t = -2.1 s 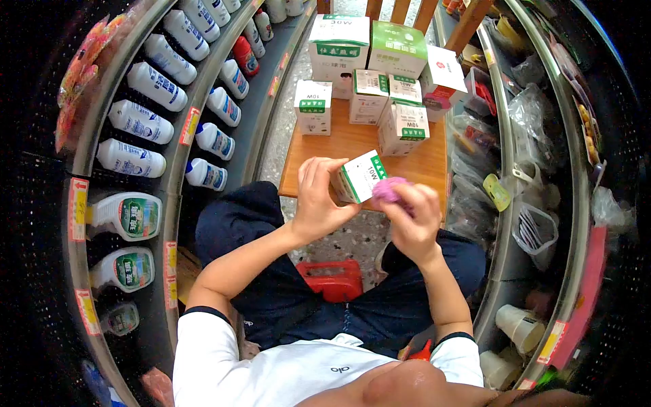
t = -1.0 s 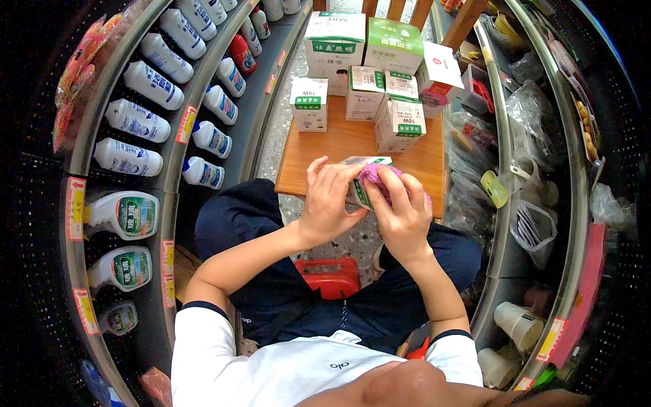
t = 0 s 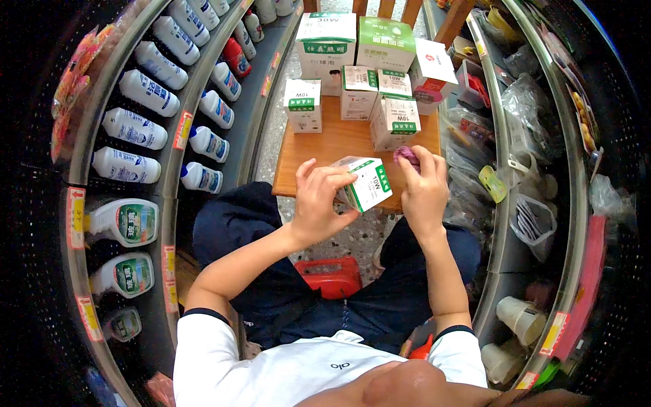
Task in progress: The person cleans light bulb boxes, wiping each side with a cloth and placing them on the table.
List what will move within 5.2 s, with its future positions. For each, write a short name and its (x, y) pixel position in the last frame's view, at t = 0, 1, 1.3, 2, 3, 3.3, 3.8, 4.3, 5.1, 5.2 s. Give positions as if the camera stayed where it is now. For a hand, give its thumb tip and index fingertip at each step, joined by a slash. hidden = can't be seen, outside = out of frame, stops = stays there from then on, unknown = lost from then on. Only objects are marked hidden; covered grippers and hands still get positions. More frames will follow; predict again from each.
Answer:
small white and green light bulb box: (364, 183) (356, 174) (345, 165) (349, 189) (348, 189) (348, 189) (350, 185) stops
pink-purple cloth: (406, 157) (401, 162) (402, 184) (368, 165) (363, 201) (358, 168) (357, 169) (363, 217) (348, 154) (349, 155)
left hand: (353, 207)/(350, 176) (349, 197)/(339, 162) (342, 186)/(323, 146) (342, 170)/(332, 153) (339, 168)/(335, 156) (339, 169)/(336, 156) (341, 165)/(334, 156) stops
right hand: (407, 173)/(402, 156) (403, 176)/(396, 159) (412, 178)/(410, 162) (373, 184)/(363, 168) (371, 220)/(359, 205) (364, 187)/(355, 171) (364, 189)/(354, 174) (370, 234)/(359, 220) (352, 173)/(346, 158) (352, 174)/(346, 159)

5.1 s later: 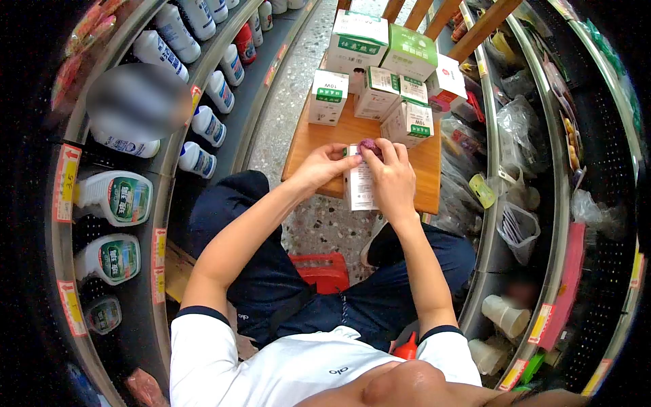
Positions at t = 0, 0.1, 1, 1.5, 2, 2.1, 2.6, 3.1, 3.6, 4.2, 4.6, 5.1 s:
pink-purple cloth: (369, 148) (370, 149) (370, 197) (372, 167) (370, 150) (366, 151) (356, 139) (355, 158) (367, 194) (407, 223) (391, 217) (376, 196)
left hand: (360, 157)/(352, 151) (358, 156)/(350, 150) (359, 153)/(350, 150) (360, 194)/(351, 146) (355, 205)/(339, 132) (355, 205)/(340, 128) (357, 201)/(337, 131) (357, 201)/(338, 132) (361, 203)/(338, 132) (351, 198)/(347, 129) (347, 201)/(362, 137) (350, 211)/(355, 129)
right hand: (371, 166)/(367, 151) (371, 167)/(366, 152) (375, 217)/(367, 201) (379, 187)/(368, 169) (375, 171)/(366, 153) (375, 173)/(362, 153) (361, 157)/(354, 143) (367, 178)/(355, 162) (380, 218)/(364, 200) (417, 207)/(418, 188) (403, 206)/(406, 182) (381, 208)/(370, 195)

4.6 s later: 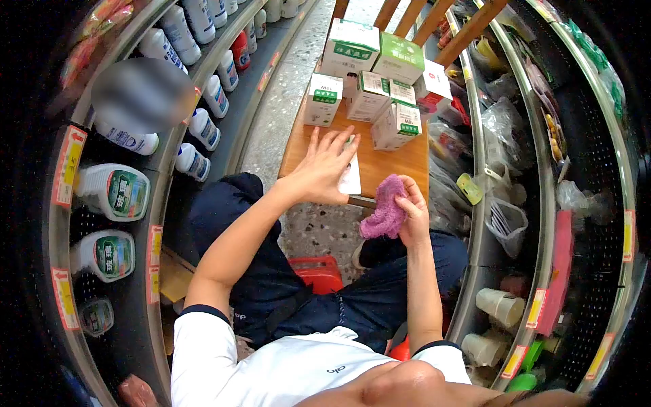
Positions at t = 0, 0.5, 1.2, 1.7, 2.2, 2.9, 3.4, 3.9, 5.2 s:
pink-purple cloth: (384, 210) (370, 188) (359, 158) (359, 144) (359, 186) (349, 159) (348, 139) (347, 178) (340, 135)
left hand: (342, 195)/(356, 134) (345, 205)/(349, 127) (338, 194)/(338, 125) (338, 194)/(335, 126) (340, 196)/(334, 125) (340, 193)/(337, 126) (340, 195)/(336, 125) (341, 195)/(333, 125) (347, 196)/(328, 123)
right hand: (395, 198)/(397, 176) (375, 201)/(364, 188) (367, 172)/(357, 160) (362, 158)/(354, 146) (371, 204)/(357, 187) (356, 177)/(348, 162) (357, 157)/(345, 141) (355, 196)/(346, 182) (345, 149)/(339, 141)

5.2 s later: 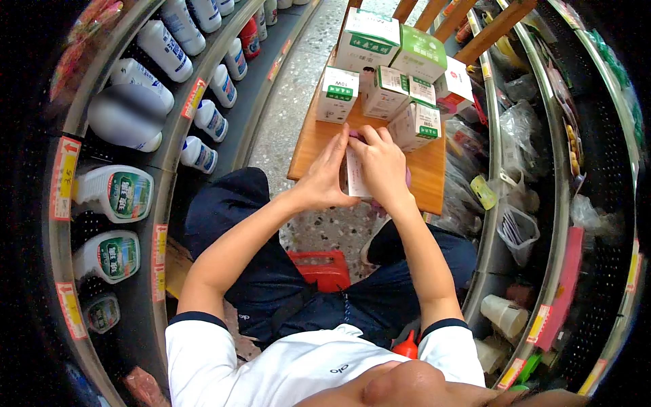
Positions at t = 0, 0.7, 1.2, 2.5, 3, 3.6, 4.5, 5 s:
small white and green light bulb box: (357, 169) (364, 167) (367, 169) (374, 162) (374, 162) (374, 162) (374, 162) (369, 158)
pink-purple cloth: (355, 135) (357, 187) (380, 196) (394, 228) (393, 223) (416, 248) (376, 188) (372, 172)
left hand: (359, 200)/(343, 122) (359, 199)/(344, 123) (360, 198)/(348, 124) (399, 212)/(408, 191) (401, 209)/(396, 205) (394, 232)/(396, 215) (350, 201)/(354, 120) (347, 195)/(355, 123)
right hand: (359, 152)/(354, 142) (372, 210)/(355, 192) (389, 214)/(376, 197) (405, 214)/(404, 202) (410, 229)/(410, 216) (446, 253)/(438, 220) (382, 206)/(374, 187) (384, 187)/(374, 170)

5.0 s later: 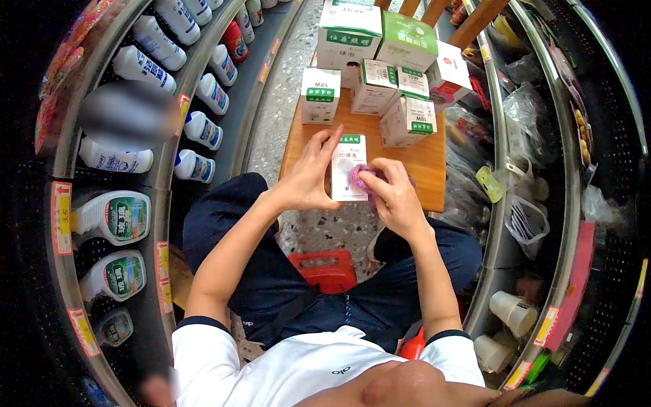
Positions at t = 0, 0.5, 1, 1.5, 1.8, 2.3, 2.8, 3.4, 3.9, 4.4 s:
pink-purple cloth: (361, 177) (358, 139) (358, 165) (363, 212) (357, 194) (345, 156) (345, 149) (352, 205) (342, 187) (341, 144)
left hand: (338, 201)/(339, 125) (337, 203)/(338, 125) (340, 202)/(333, 123) (341, 202)/(332, 125) (347, 204)/(333, 129) (345, 204)/(331, 129) (348, 206)/(326, 125) (349, 205)/(327, 127) (347, 206)/(325, 127) (348, 207)/(321, 127)
right hand: (375, 192)/(363, 175) (367, 154)/(358, 133) (369, 181)/(359, 162) (378, 227)/(363, 208) (369, 215)/(353, 195) (355, 168)/(344, 151) (351, 161)/(341, 146) (368, 221)/(347, 206) (359, 202)/(341, 185) (348, 156)/(338, 140)

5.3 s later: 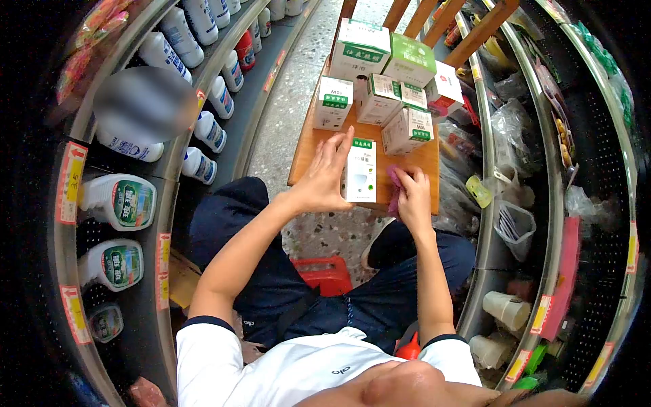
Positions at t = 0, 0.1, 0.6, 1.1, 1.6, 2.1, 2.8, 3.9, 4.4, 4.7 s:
pink-purple cloth: (396, 187) (397, 192) (389, 201) (376, 203) (363, 191) (360, 143) (358, 183) (347, 148) (345, 152) (349, 184)
left hand: (355, 200)/(349, 126) (354, 201)/(353, 125) (364, 202)/(380, 134) (342, 211)/(340, 127) (346, 200)/(342, 123) (342, 200)/(339, 124) (347, 199)/(338, 124) (348, 202)/(330, 127) stops
right hand: (402, 186)/(396, 168) (405, 193)/(399, 176) (395, 204)/(391, 188) (385, 211)/(378, 193) (374, 204)/(364, 185) (370, 152)/(359, 136) (371, 198)/(359, 181) (354, 159)/(344, 146) (357, 165)/(344, 149) (362, 195)/(347, 179)

